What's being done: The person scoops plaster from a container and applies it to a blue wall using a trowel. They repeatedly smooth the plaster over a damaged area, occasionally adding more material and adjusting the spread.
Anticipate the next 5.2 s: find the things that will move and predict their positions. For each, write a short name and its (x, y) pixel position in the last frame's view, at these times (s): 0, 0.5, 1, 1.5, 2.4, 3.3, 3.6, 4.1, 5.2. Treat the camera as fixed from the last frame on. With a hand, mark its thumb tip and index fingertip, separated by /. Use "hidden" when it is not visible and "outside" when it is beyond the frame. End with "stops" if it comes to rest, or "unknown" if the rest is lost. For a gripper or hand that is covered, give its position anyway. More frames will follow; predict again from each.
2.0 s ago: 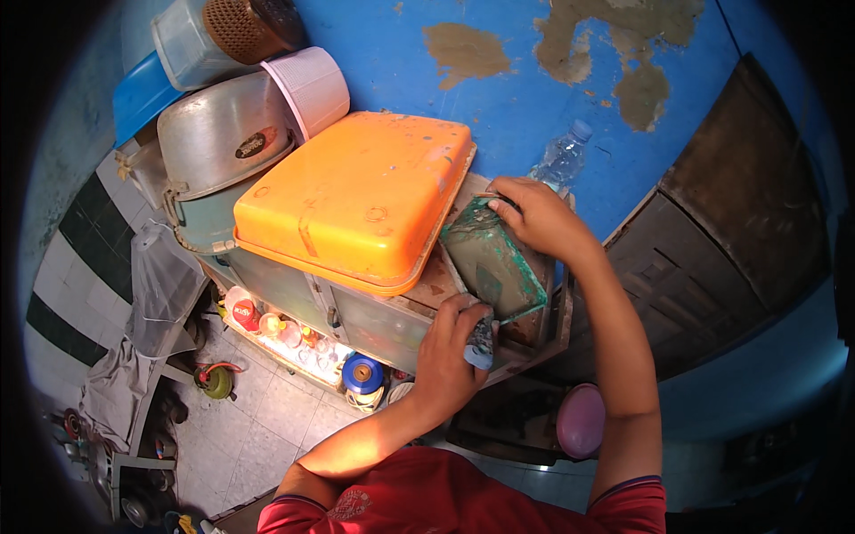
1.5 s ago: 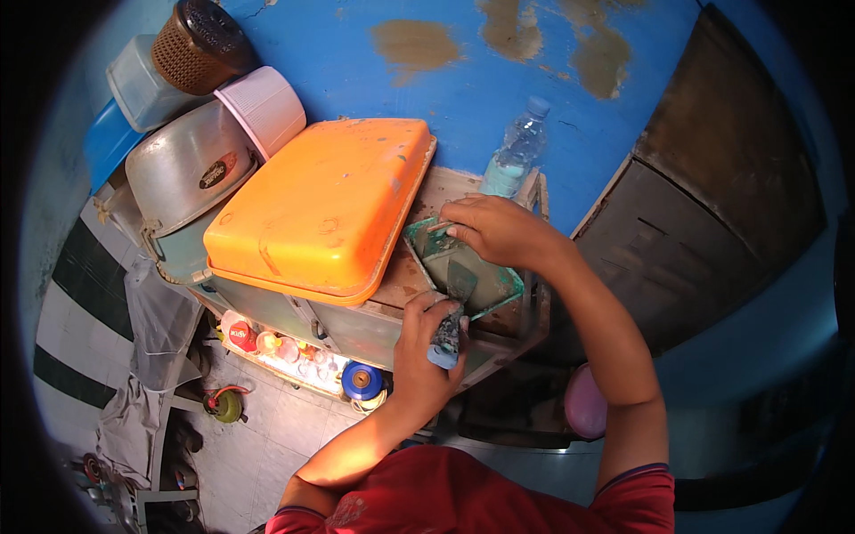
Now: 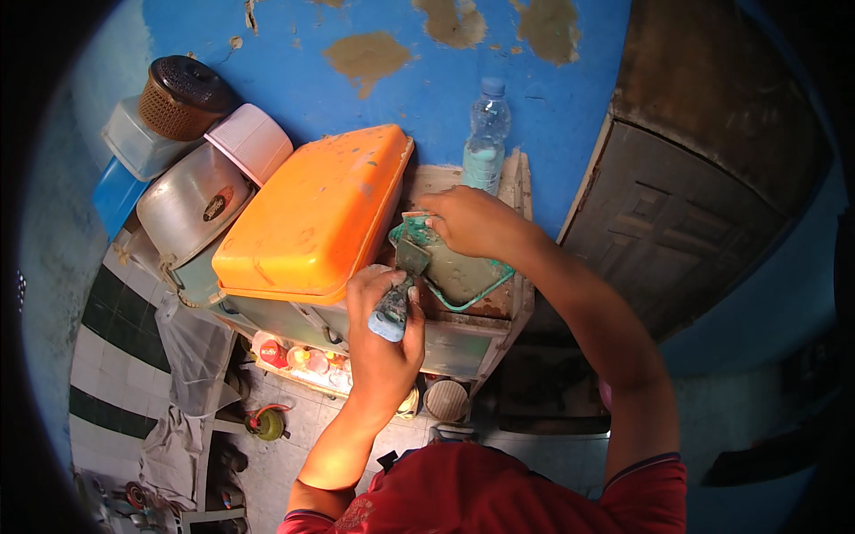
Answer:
green plastic plaster container: (454, 264) (439, 253) stops
putty knife with light blue handle: (398, 288) (396, 286) (402, 285) (398, 289) (408, 293) (418, 291) (427, 287) (431, 288) (408, 291)
flat teal-stained plaster trowel: (419, 222) (454, 241) (441, 255) (437, 253) (465, 233) (457, 239) (451, 237) (470, 234) (445, 250)
left hand: (411, 299)/(401, 278) (407, 292)/(398, 273) (413, 289)/(401, 270) (412, 295)/(398, 273) (420, 293)/(405, 273) (435, 289)/(406, 264) (436, 288)/(413, 268) (438, 289)/(414, 264) (425, 284)/(400, 266)
right hand: (434, 221)/(435, 217) (455, 223)/(467, 219) (449, 237)/(460, 230) (445, 241)/(456, 229) (464, 221)/(476, 214) (464, 227)/(474, 219) (458, 238)/(468, 228) (473, 223)/(485, 215) (458, 249)/(467, 239)

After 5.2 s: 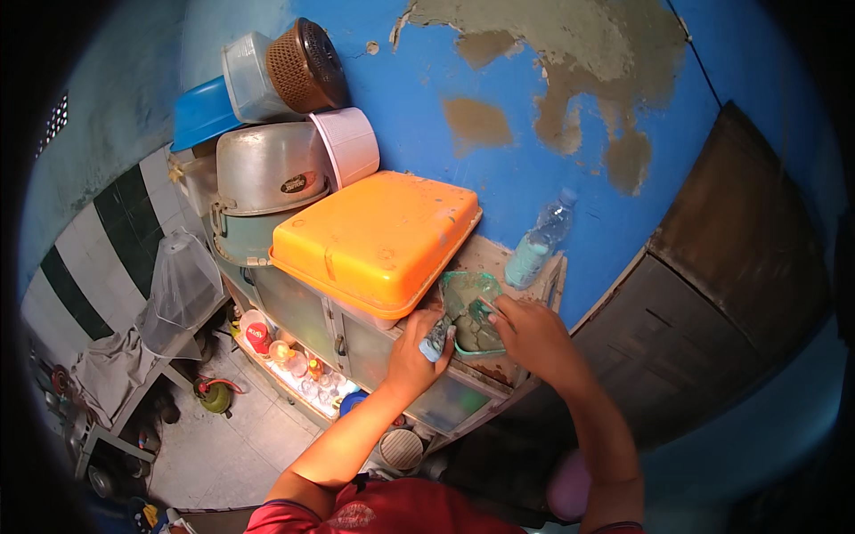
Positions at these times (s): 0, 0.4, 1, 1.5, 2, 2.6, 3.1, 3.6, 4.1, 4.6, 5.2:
flat teal-stained plaster trowel: (484, 314) (483, 333) (497, 307) (498, 313) (494, 317) (487, 302) (487, 306) (486, 314) (480, 313) (485, 316) (490, 315)
right hand: (494, 317)/(504, 312) (499, 338)/(497, 330) (507, 305)/(518, 305) (509, 308)/(521, 314) (507, 313)/(516, 321) (498, 293)/(507, 299) (497, 295)/(506, 303) (497, 301)/(504, 306) (490, 304)/(501, 311) (490, 309)/(494, 322) (497, 305)/(499, 315)

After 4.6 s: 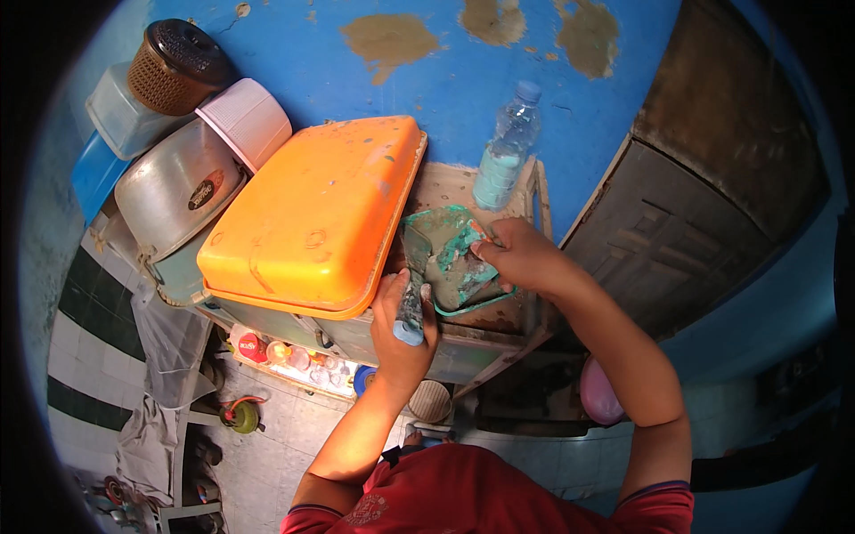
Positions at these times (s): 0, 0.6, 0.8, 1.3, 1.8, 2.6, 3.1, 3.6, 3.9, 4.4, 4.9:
putty knife with light blue handle: (412, 296) (415, 295) (414, 293) (416, 293) (418, 292) stops
flat teal-stained plaster trowel: (466, 256) (472, 253) (475, 252) (503, 233) (505, 227) (505, 219) (506, 211) (490, 213) (488, 239) (469, 247) (469, 252)
left hand: (423, 297)/(404, 272) (428, 295)/(407, 272) (428, 293)/(407, 272) (431, 292)/(407, 271) (436, 293)/(410, 270) (439, 295)/(411, 270) (441, 292)/(414, 269) (441, 293)/(415, 268) (439, 294)/(414, 269) stops
right hand: (470, 247)/(480, 260) (478, 239)/(483, 249) (482, 236)/(486, 246) (510, 217)/(508, 220) (531, 214)/(526, 213) (537, 219)/(525, 202) (558, 248)/(525, 200) (520, 245)/(510, 212) (516, 263)/(502, 235) (498, 269)/(474, 238) (497, 269)/(481, 242)

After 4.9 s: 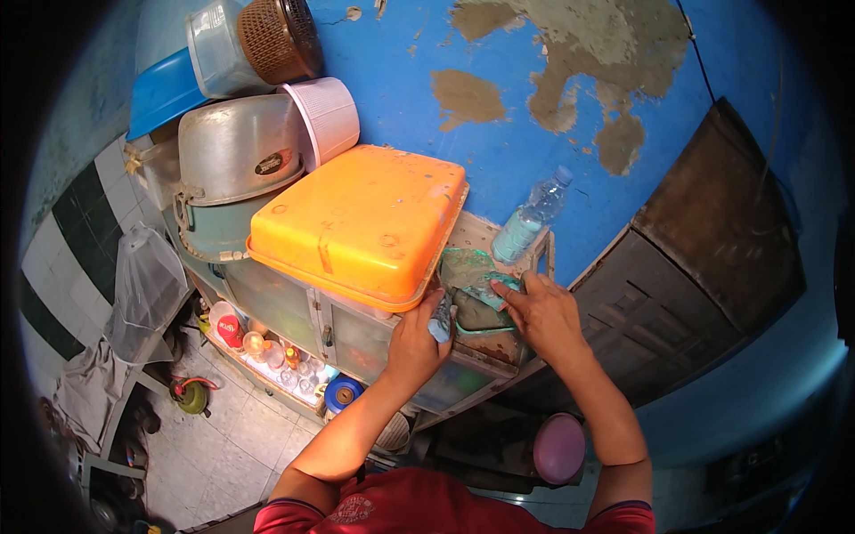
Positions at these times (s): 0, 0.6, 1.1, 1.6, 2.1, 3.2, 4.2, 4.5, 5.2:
putty knife with light blue handle: (442, 315) (450, 322) (464, 329) (476, 335) stops
flat teal-stained plaster trowel: (486, 290) (528, 243) (445, 35) (408, 7) (428, 9) outside outside outside outside
left hand: (450, 322)/(439, 290) (457, 319)/(445, 293) (462, 333)/(456, 297) (474, 337)/(466, 302) stops
right hand: (506, 308)/(499, 284) (539, 256)/(537, 236) (464, 43)/(476, 64) (419, 0)/(426, 15) (435, 6)/(446, 21) outside/(456, 15) outside outside outside

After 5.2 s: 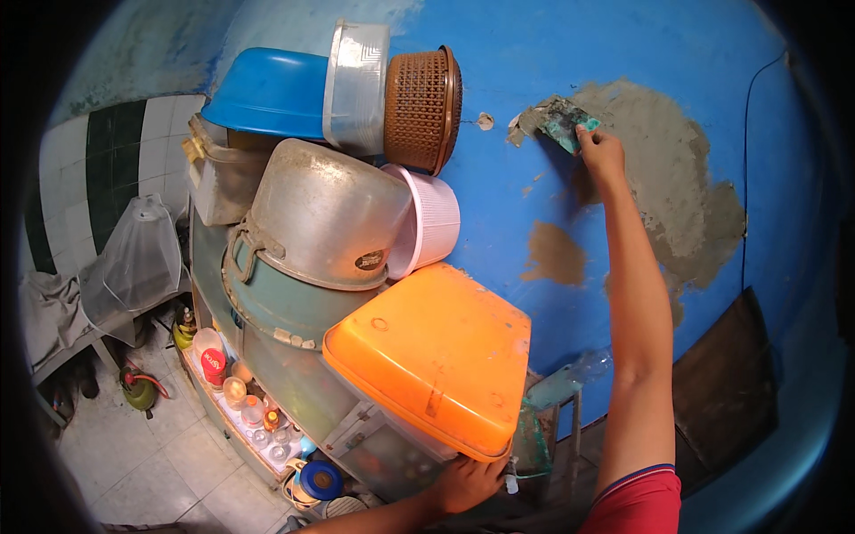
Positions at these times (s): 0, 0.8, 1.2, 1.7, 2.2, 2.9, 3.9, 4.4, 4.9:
putty knife with light blue handle: (510, 475) (508, 476) (505, 474) (504, 477) (501, 478) (499, 479) (502, 471) (484, 472) (490, 473)
flat teal-stained plaster trowel: (566, 124) (552, 143) (633, 162) (613, 151) (595, 144) (605, 172) (650, 203) (618, 155) (634, 146)
left hand: (504, 470)/(508, 445) (499, 472)/(507, 444) (495, 473)/(506, 444) (498, 476)/(504, 444) (495, 478)/(503, 444) (488, 477)/(502, 446) (492, 476)/(501, 443) (486, 478)/(488, 442) (481, 479)/(494, 449)
right hand: (580, 127)/(583, 149) (567, 141)/(572, 154) (644, 160)/(645, 178) (626, 151)/(631, 164) (606, 152)/(607, 168) (618, 178)/(620, 196) (659, 206)/(654, 223) (629, 158)/(627, 177) (643, 147)/(638, 163)

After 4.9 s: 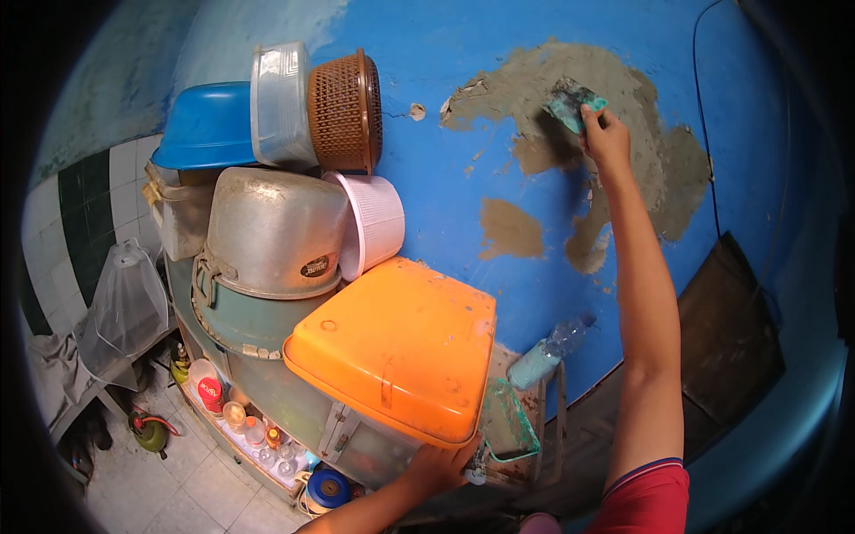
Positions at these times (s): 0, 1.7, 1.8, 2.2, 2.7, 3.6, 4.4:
putty knife with light blue handle: (478, 461) (461, 462) (462, 462) (464, 461) (461, 456) (462, 450) (457, 447)
flat teal-stained plaster trowel: (574, 107) (622, 175) (633, 182) (620, 105) (668, 180) (680, 144) (672, 209)
left hand: (472, 467)/(477, 436) (460, 464)/(466, 436) (460, 463)/(466, 436) (458, 461)/(467, 436) (459, 458)/(464, 436) (460, 459)/(465, 435) (459, 451)/(459, 436)
right hand: (584, 107)/(582, 124) (630, 173)/(636, 190) (644, 186)/(650, 204) (630, 108)/(630, 124) (676, 181)/(677, 198) (689, 148)/(685, 160) (678, 218)/(675, 230)

